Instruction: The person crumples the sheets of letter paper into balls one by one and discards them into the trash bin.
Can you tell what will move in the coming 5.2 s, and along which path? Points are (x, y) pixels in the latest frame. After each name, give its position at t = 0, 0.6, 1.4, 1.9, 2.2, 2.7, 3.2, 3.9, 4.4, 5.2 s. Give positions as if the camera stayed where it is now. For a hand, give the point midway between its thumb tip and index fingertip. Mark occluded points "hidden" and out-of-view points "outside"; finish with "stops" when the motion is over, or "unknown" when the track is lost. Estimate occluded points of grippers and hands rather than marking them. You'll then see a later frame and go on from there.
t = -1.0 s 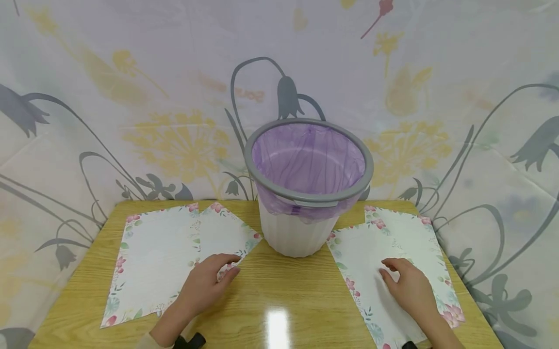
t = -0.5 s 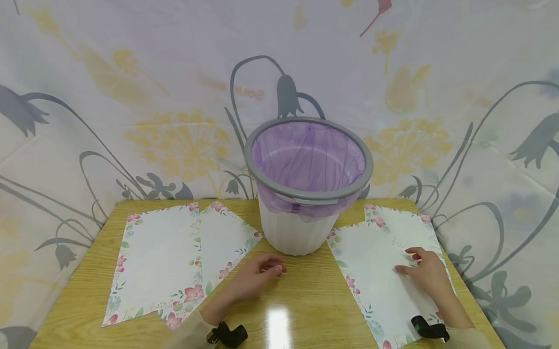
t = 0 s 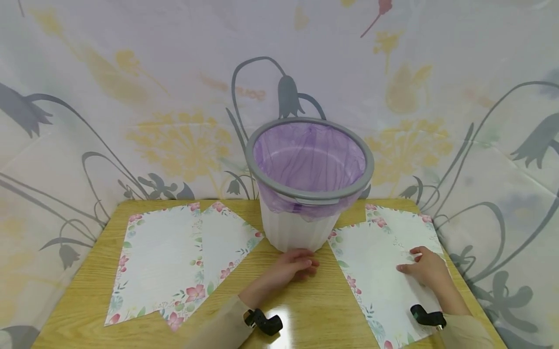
floral letter paper sheet: (381, 281) (380, 282) (373, 254) (362, 258) (357, 264) (354, 268) (356, 270) (369, 264) (361, 263) (357, 262)
left hand: (315, 258) (321, 258) (326, 263) (326, 264) (322, 263) (321, 264) (323, 263) (330, 250) (337, 245) (341, 248)
right hand: (405, 258) (407, 260) (405, 261) (395, 264) (394, 263) (389, 271) (381, 270) (396, 267) (388, 262) (384, 262)

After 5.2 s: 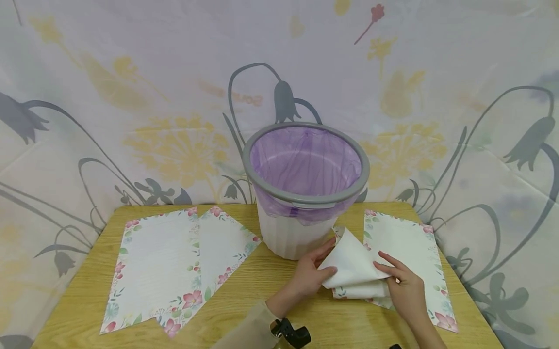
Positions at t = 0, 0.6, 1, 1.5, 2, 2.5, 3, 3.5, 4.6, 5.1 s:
floral letter paper sheet: (355, 266) (357, 264) (358, 264) (359, 272) (360, 271) (354, 271) (353, 275) (352, 274) (349, 277) (349, 281)
left hand: (338, 252) (341, 258) (340, 261) (339, 262) (337, 264) (342, 266) (341, 265) (339, 263) (337, 268) (342, 271)
right hand: (382, 265) (376, 259) (373, 262) (375, 266) (377, 267) (375, 262) (374, 256) (375, 257) (363, 268) (369, 267)

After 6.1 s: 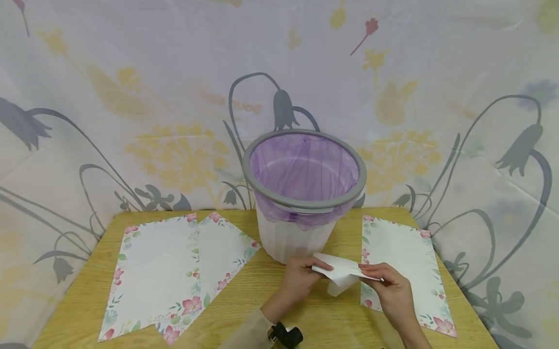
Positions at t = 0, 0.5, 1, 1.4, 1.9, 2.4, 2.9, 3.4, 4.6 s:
floral letter paper sheet: (343, 273) (342, 277) (342, 283) (337, 292) (339, 281) (339, 278) (341, 278) (336, 280) (336, 276)
right hand: (363, 275) (365, 273) (364, 287) (358, 291) (353, 271) (343, 275) (344, 279) (343, 281) (341, 276)

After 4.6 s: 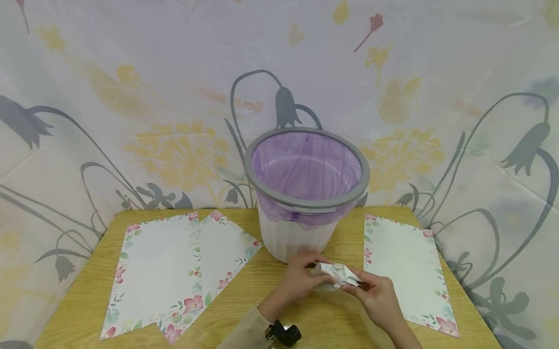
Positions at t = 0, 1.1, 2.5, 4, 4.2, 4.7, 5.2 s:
left hand: (336, 272) (321, 269) (333, 263) (328, 278) stops
right hand: (344, 276) (355, 280) (345, 277) (337, 275) stops

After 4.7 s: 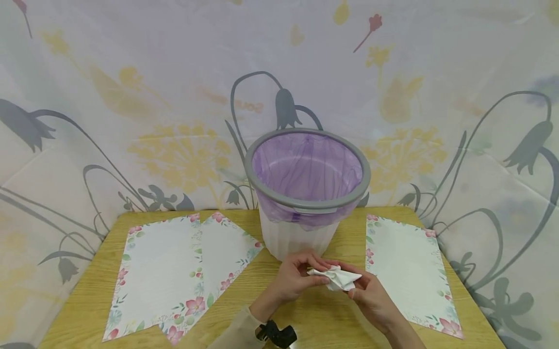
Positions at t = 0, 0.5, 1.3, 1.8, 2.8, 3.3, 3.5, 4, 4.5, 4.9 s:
floral letter paper sheet: (337, 278) (337, 278) (333, 266) (338, 276) (337, 279) (337, 279) (337, 276) (336, 291) (333, 293) (328, 280)
left hand: (329, 275) (328, 276) (331, 258) (332, 271) (331, 268) (333, 269) (330, 264) (328, 279) (336, 288) (332, 277)
right hand: (343, 271) (341, 275) (342, 269) (340, 269) (336, 272) (339, 276) (342, 274) (344, 284) (335, 283) (331, 271)

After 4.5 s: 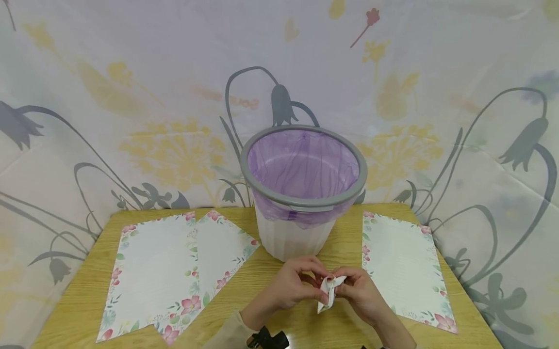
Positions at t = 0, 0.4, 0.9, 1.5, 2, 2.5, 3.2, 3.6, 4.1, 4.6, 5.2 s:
floral letter paper sheet: (329, 291) (325, 278) (322, 274) (328, 277) (328, 279) (326, 272) (327, 269) (325, 274) (321, 277) (318, 274) (288, 267)
left hand: (333, 286) (329, 275) (323, 272) (324, 274) (327, 280) (325, 274) (325, 272) (325, 275) (326, 280) (321, 278) (289, 268)
right hand: (332, 281) (327, 269) (325, 267) (328, 271) (327, 272) (329, 264) (336, 257) (331, 264) (327, 265) (328, 258) (358, 226)

